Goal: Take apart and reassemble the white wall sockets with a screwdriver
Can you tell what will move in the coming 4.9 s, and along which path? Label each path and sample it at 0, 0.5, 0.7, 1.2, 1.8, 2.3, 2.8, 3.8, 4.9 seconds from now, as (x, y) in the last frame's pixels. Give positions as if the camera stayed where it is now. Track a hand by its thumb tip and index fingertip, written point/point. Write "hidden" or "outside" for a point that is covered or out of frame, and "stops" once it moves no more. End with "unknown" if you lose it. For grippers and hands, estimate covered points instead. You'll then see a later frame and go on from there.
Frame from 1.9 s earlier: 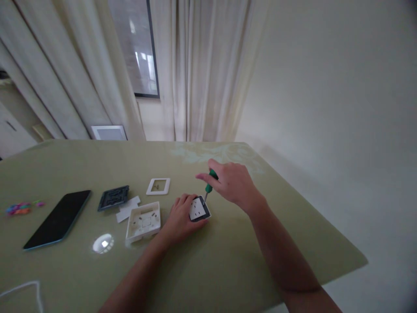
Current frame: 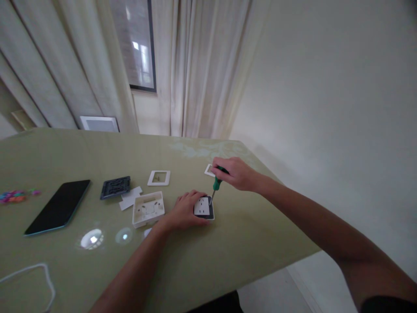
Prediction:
left hand: (207, 222)/(208, 197) (207, 222)/(208, 197) (207, 222)/(208, 197) (206, 222)/(208, 197) (206, 225)/(205, 197) (214, 197)/(216, 200) (216, 201)/(211, 201) (214, 202)/(207, 198) (211, 215)/(207, 195)
right hand: (210, 171)/(216, 174) (213, 170)/(217, 174) (214, 170)/(218, 172) (216, 172)/(216, 171) (212, 166)/(211, 172) (210, 172)/(214, 170) (209, 177)/(217, 175) (208, 178)/(217, 176) (209, 182)/(211, 176)

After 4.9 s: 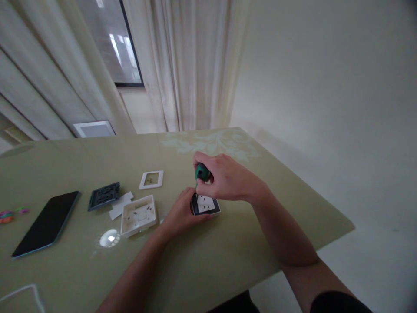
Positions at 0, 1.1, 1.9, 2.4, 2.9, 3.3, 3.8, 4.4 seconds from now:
green-handled screwdriver: (201, 177) (200, 180) (201, 178) (200, 178) (199, 178) (197, 182) (202, 182) (195, 189)
right hand: (196, 183)/(198, 174) (196, 172)/(201, 170) (199, 172)/(199, 168) (199, 173)/(200, 169) (193, 178)/(198, 173) (192, 181)/(193, 180) (195, 167)/(203, 171) (188, 178)/(191, 178)

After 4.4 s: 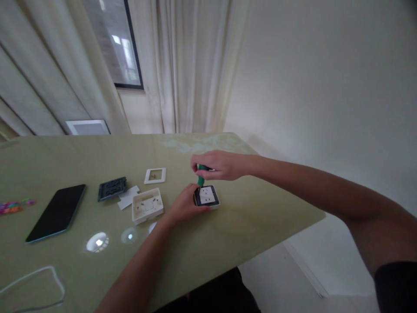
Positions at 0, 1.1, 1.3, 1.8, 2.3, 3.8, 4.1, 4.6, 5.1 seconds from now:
green-handled screwdriver: (201, 179) (201, 172) (198, 177) (199, 172) (200, 172) (198, 174) (199, 174) (198, 171) (229, 175)
left hand: (209, 207)/(205, 188) (209, 208)/(204, 186) (209, 208)/(204, 187) (209, 208)/(204, 187) (208, 209)/(205, 187) (203, 185)/(200, 186) (203, 185)/(201, 185) (208, 196)/(202, 184) (206, 213)/(203, 193)
right hand: (196, 170)/(197, 171) (191, 159)/(201, 163) (195, 170)/(191, 169) (192, 161)/(198, 166) (193, 162)/(197, 161) (186, 168)/(194, 166) (186, 168)/(193, 165) (189, 159)/(195, 158) (236, 156)/(235, 164)

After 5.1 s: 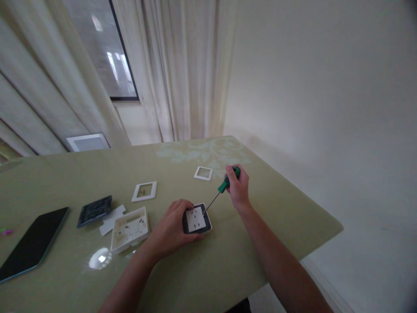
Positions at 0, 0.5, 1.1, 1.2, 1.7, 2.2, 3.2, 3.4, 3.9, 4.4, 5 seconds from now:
green-handled screwdriver: (222, 188) (222, 190) (231, 190) (226, 188) (212, 192) (208, 226) (213, 206) (212, 205) (212, 207) (218, 206) (214, 209)
white socket cover frame: (203, 173) (203, 173) (203, 173) (203, 173) (199, 183) (189, 214) (193, 215) stops
left hand: (198, 234)/(195, 211) (197, 233)/(197, 209) (194, 234)/(199, 211) (194, 229)/(199, 205) (195, 226)/(191, 202) (189, 233)/(189, 202) (188, 230)/(188, 204) (189, 231)/(188, 204) (189, 231)/(189, 204) (188, 239)/(187, 200) (189, 231)/(190, 205)
right hand: (228, 167)/(229, 175) (221, 172)/(226, 172) (218, 166)/(217, 170) (207, 174)/(208, 173) (200, 195)/(200, 193) (196, 233)/(195, 223) (202, 230)/(194, 201) (201, 230)/(195, 201) (201, 233)/(193, 201) (206, 231)/(199, 198) (203, 234)/(196, 202)

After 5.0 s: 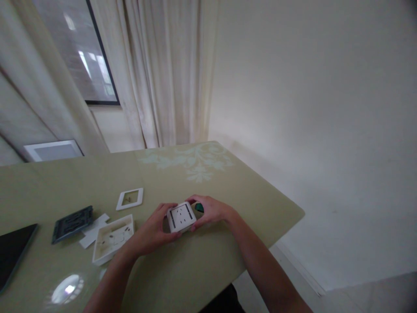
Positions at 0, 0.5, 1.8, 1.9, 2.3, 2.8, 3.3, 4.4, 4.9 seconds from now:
green-handled screwdriver: (201, 208) (215, 188) (188, 179) (187, 180) (188, 183) (186, 184) (181, 187) (183, 193) (184, 182)
white socket cover frame: (181, 217) (199, 182) (198, 187) stops
left hand: (178, 231)/(178, 206) (184, 220)/(176, 197) (184, 216)/(178, 201) (184, 217)/(177, 201) (185, 222)/(177, 204) (185, 222)/(178, 205) (179, 227)/(178, 206) (181, 234)/(178, 213) (180, 232)/(177, 210)
right hand: (192, 232)/(184, 203) (198, 194)/(206, 182) (180, 160)/(187, 172) (181, 161)/(188, 173) (182, 160)/(189, 172) (180, 163)/(188, 174) (176, 182)/(172, 179) (177, 188)/(174, 183) (182, 177)/(188, 167)

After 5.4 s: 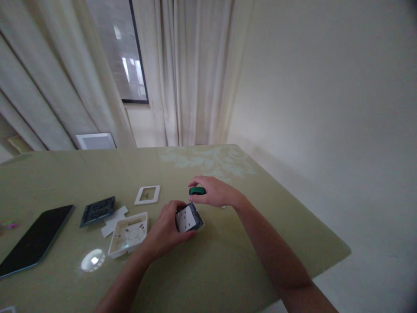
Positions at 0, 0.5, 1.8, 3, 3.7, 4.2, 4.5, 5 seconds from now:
green-handled screwdriver: (200, 191) (197, 182) (194, 187) (192, 193) (203, 183) (193, 192) (193, 193) (195, 220)
dark socket module with white face: (187, 218) (172, 204) (175, 197) (174, 199) (187, 187) (188, 190) stops
small metal screw: hidden hidden hidden hidden (176, 196) (170, 199) (166, 202) (159, 206)
left hand: (192, 230)/(187, 209) (172, 196)/(176, 191) (170, 194)/(173, 191) (169, 195)/(170, 191) (173, 204)/(179, 195) (170, 211)/(178, 214) (158, 209)/(166, 206) (134, 247)/(136, 219)
right hand: (190, 200)/(190, 192) (184, 183)/(187, 191) (179, 190)/(187, 193) (180, 198)/(185, 198) (193, 184)/(194, 185) (190, 196)/(189, 192) (187, 196)/(189, 195) (196, 243)/(183, 213)

